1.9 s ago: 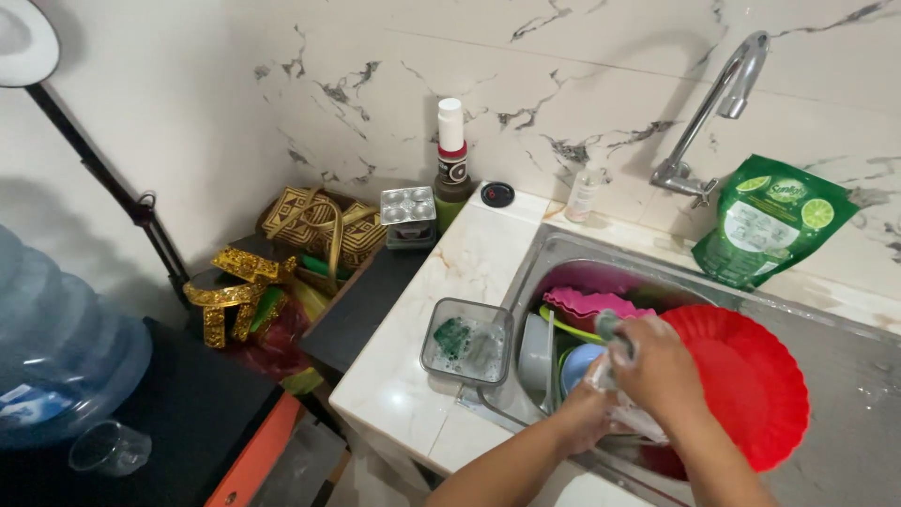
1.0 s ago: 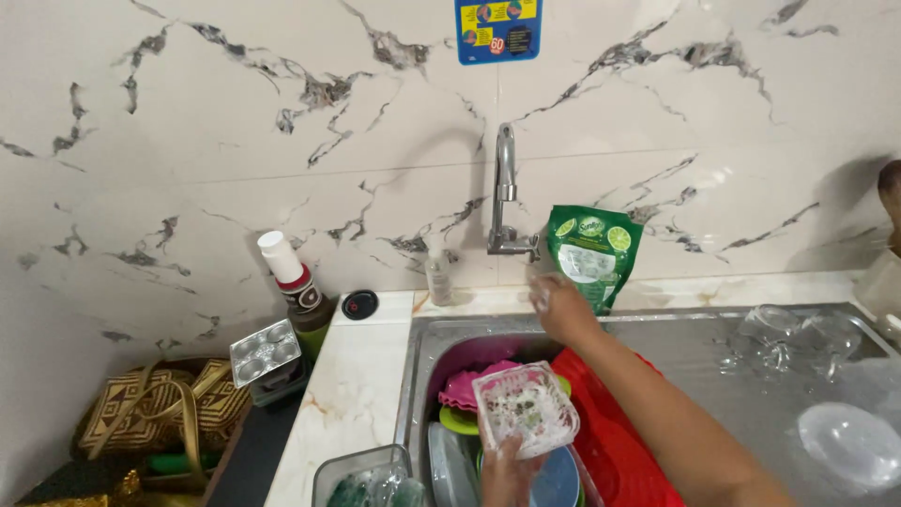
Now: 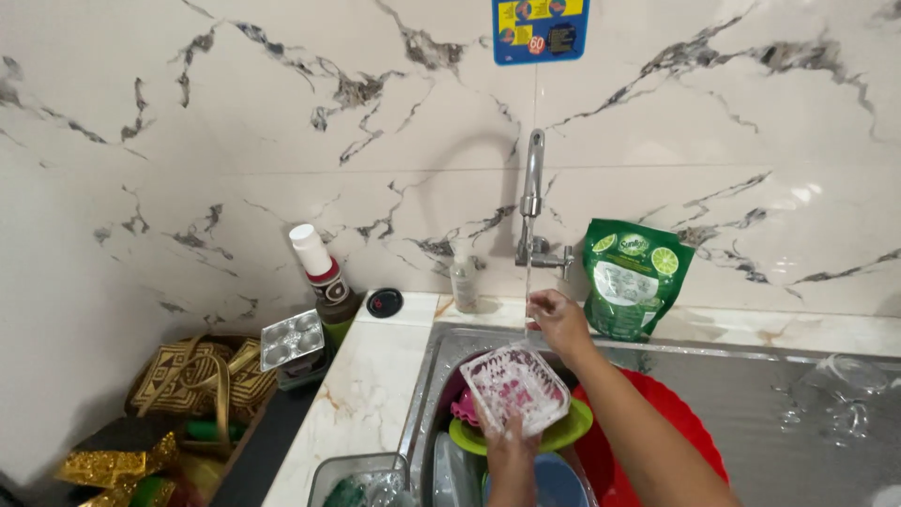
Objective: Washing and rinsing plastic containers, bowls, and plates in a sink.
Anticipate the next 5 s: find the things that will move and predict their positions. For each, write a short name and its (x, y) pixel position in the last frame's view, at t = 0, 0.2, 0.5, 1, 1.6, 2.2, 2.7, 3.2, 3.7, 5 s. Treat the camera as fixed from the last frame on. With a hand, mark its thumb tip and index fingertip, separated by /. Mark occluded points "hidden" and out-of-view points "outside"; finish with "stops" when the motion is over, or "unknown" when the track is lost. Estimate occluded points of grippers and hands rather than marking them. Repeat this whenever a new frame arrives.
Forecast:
clear ribbed plastic container: (514, 390) (520, 384) (524, 366) (537, 364) (506, 377) (507, 354) (538, 380) (545, 336) (510, 359) (530, 362)
left hand: (518, 415)/(480, 393) (521, 402)/(483, 381) (508, 378)/(494, 358) (503, 375)/(512, 368) (487, 389)/(474, 362) (506, 377)/(481, 339) (511, 352)/(504, 334) (550, 317)/(539, 316) (470, 342)/(488, 350) (524, 339)/(533, 340)
right hand: (529, 305)/(528, 300) (520, 313)/(514, 317) (539, 343)/(554, 327) (565, 340)/(565, 319) (524, 343)/(518, 336) (522, 317)/(522, 322) (517, 321)/(520, 335) (560, 301)/(551, 312) (511, 302)/(515, 308) (539, 350)/(534, 340)

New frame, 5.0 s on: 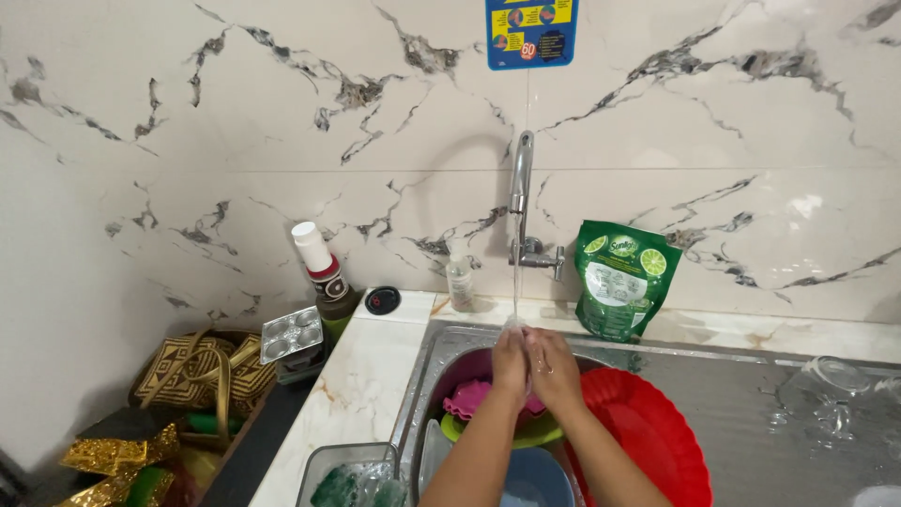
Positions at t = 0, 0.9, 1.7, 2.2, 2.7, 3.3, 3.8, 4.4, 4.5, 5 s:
clear ribbed plastic container: (520, 349) (525, 354) (539, 396) outside outside stops
light blue plastic bowl: (535, 482) (535, 482) (535, 482) outside outside (515, 505) (547, 484) (574, 483) (580, 478) (552, 421)
green and yellow sponge: (389, 493) (389, 493) (389, 493) (389, 493) (389, 493) (477, 444) (561, 397) (577, 392) (581, 376) (542, 428)
left hand: (518, 329)/(527, 330) (502, 336)/(508, 336) (494, 365)/(502, 365) outside outside (503, 492)/(504, 461) (522, 457)/(536, 443) (550, 439)/(562, 435) (550, 435)/(562, 430) (512, 401)/(525, 388)
right hand: (531, 340)/(527, 330) (556, 264)/(562, 253) (551, 419)/(563, 358) outside (638, 477)/(645, 457) outside/(384, 501) (556, 416)/(550, 391) (571, 403)/(575, 385) (586, 377)/(583, 388) (539, 429)/(563, 403)

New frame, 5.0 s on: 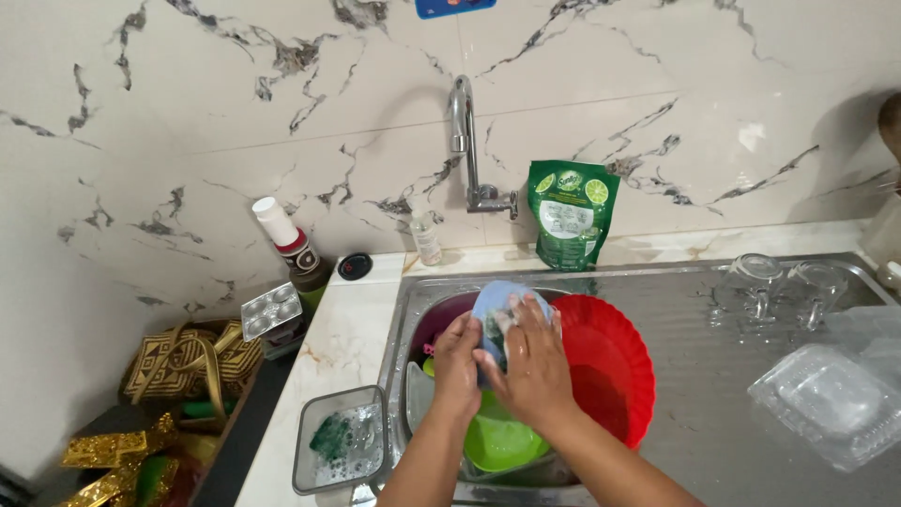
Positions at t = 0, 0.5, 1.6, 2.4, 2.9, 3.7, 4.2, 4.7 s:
light blue plastic bowl: (507, 321) (511, 339) (495, 326) (515, 347) (505, 325) (496, 347) (509, 331) (508, 334)
green and yellow sponge: (500, 331) (517, 284) (498, 318) (545, 291) (516, 322) (501, 307) (506, 325) (534, 302)
left hand: (476, 320)/(488, 309) (491, 335)/(498, 327) (473, 328)/(478, 336) (530, 364)/(516, 354) (485, 331)/(491, 338) (479, 329)/(474, 350) (505, 359)/(509, 344) (471, 337)/(480, 317)
right hand: (495, 328)/(515, 306) (524, 277)/(517, 262) (487, 324)/(494, 300) (529, 287)/(533, 300) (517, 318)/(522, 290) (504, 311)/(503, 281) (486, 330)/(499, 307) (521, 286)/(509, 275)

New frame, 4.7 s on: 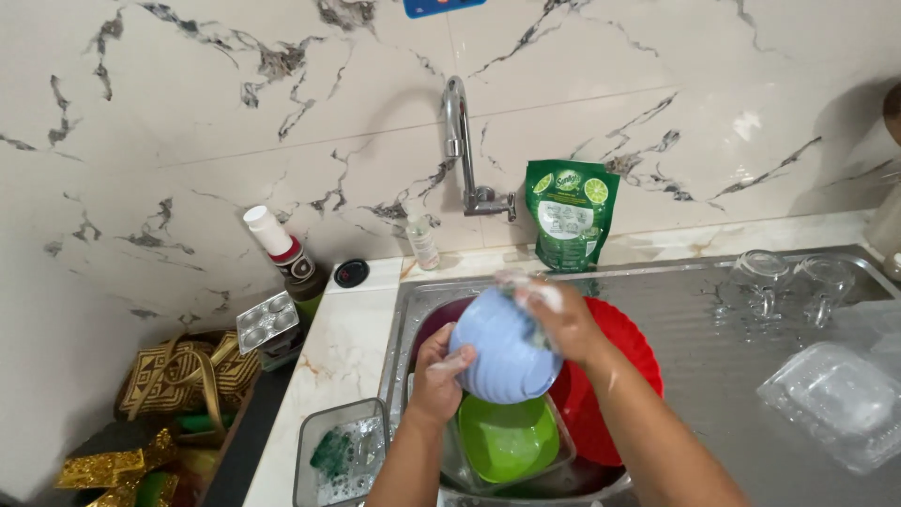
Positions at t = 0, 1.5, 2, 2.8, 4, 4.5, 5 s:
light blue plastic bowl: (507, 346) (481, 316) (473, 320) (490, 322) (499, 356) (496, 349) (504, 358)
green and yellow sponge: (532, 313) (511, 301) (503, 308) (525, 306) (499, 329) (503, 344) (486, 374)
left hand: (469, 350)/(477, 329) (446, 326)/(445, 320) (429, 321)/(430, 315) (455, 328)/(457, 326) (466, 363)/(459, 325) (461, 359)/(448, 316) (466, 366)/(458, 325)
right hand: (519, 297)/(506, 285) (509, 311)/(509, 282) (509, 335)/(504, 315) (520, 297)/(519, 284) (493, 351)/(506, 322) (516, 355)/(514, 345) (488, 386)/(483, 363)

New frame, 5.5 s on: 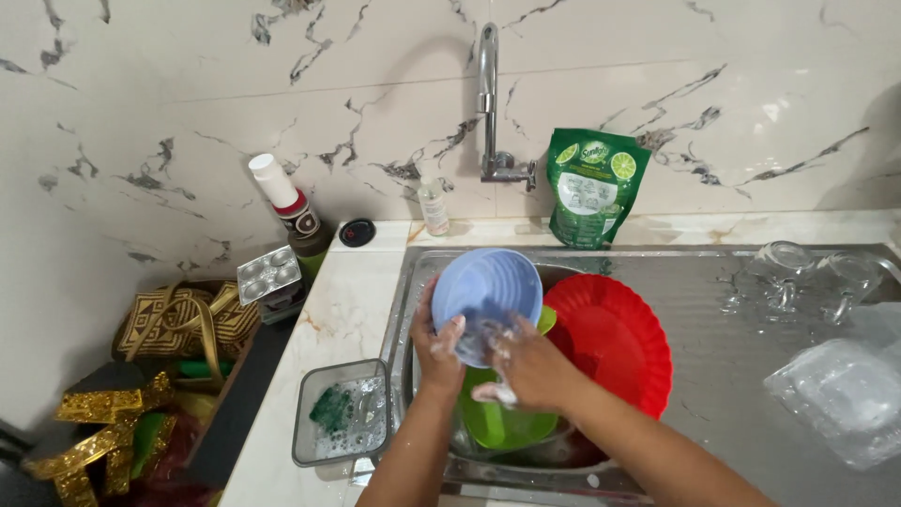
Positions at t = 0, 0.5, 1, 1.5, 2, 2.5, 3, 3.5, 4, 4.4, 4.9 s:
light blue plastic bowl: (487, 304) (490, 305) (501, 317) (510, 316) (500, 310) (501, 310) (506, 288) (505, 302) (527, 329) (530, 329) (515, 333)
green and yellow sponge: (489, 338) (494, 327) (525, 323) (498, 360) (481, 343) (510, 326) (512, 341) (501, 351) (502, 328) (500, 329) (531, 314)
left hand: (458, 322)/(438, 278) (469, 320)/(448, 274) (478, 323)/(458, 280) (488, 325)/(469, 283) (474, 313)/(458, 274) (483, 319)/(456, 271) (500, 325)/(437, 273) (473, 325)/(452, 282) (495, 341)/(479, 296) (494, 348)/(475, 308) (500, 354)/(469, 305)
right hand: (479, 381)/(482, 343) (511, 361)/(492, 336) (536, 322)/(523, 305) (501, 379)/(485, 357) (499, 372)/(490, 360) (520, 349)/(507, 333) (511, 354)/(509, 343) (508, 381)/(490, 362) (496, 344)/(492, 327) (494, 345)/(495, 315) (549, 342)/(539, 325)

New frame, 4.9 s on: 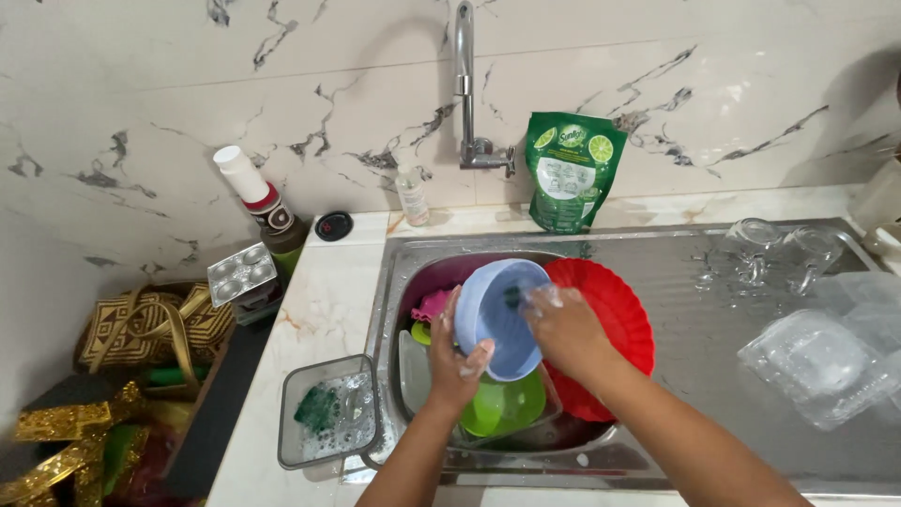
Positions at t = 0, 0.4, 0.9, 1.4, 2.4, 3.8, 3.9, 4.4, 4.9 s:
light blue plastic bowl: (504, 318) (526, 320) (498, 325) (504, 338) (445, 263) (459, 252) (460, 254) (466, 259) (471, 255)
green and yellow sponge: (518, 299) (506, 308) (477, 322) (331, 388) hidden (343, 395) stops
chrome tap handle: (510, 161) (510, 161) (510, 161) (510, 161) (504, 156) (499, 144) stops
left hand: (489, 341)/(456, 293) (503, 343)/(471, 294) (466, 333)/(462, 309) (475, 348)/(470, 335) (425, 275)/(424, 263) (445, 268)/(423, 257) (443, 270)/(422, 259) (425, 267)/(445, 263) (444, 249)/(431, 242)
right hand: (536, 326)/(526, 309) (498, 328)/(508, 284) (475, 332)/(471, 302) (347, 404)/(342, 399) (509, 177)/(506, 155) (450, 252)/(443, 235) (471, 255)/(472, 253) (493, 285)/(489, 265) (489, 248)/(493, 246)

